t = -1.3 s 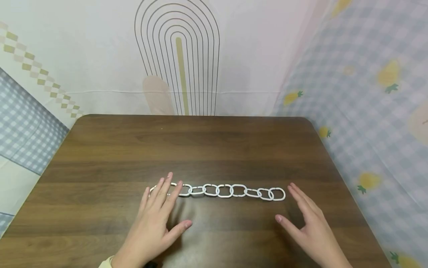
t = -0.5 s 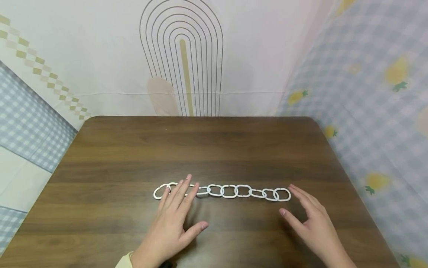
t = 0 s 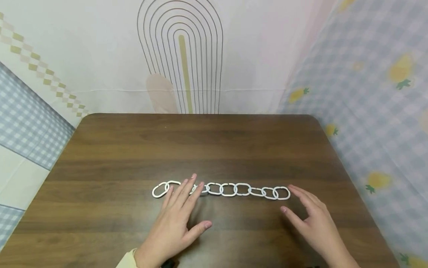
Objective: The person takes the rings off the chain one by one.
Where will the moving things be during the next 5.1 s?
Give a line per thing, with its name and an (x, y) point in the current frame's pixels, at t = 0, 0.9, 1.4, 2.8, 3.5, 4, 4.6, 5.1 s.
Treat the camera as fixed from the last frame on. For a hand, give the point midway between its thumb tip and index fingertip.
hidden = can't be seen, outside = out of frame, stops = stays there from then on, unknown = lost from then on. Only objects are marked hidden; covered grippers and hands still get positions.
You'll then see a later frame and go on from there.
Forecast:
left hand: (209, 202) (216, 201) (224, 193) (240, 196) (247, 195) (254, 194) (260, 198) (264, 199)

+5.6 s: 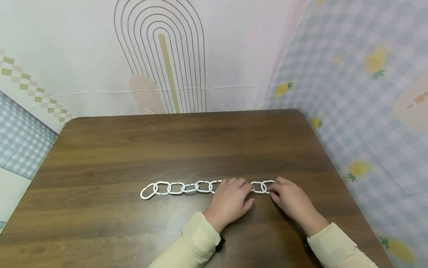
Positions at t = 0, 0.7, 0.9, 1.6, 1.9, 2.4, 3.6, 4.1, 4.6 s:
white plastic ring: (269, 187) (270, 187) (270, 187) (267, 188) (266, 188) (265, 190) (260, 189) (260, 192) (260, 194)

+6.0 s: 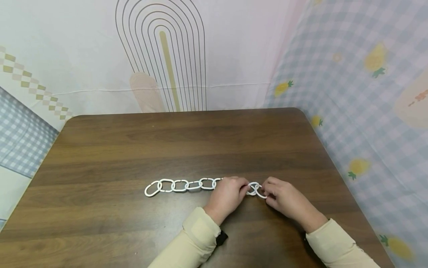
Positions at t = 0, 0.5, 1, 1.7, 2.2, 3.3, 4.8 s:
white plastic ring: (262, 191) (262, 192) (262, 191) (262, 187) (263, 178) (266, 169) (266, 161)
right hand: (267, 195) (268, 196) (268, 195) (267, 189) (266, 176) (270, 168) (269, 161)

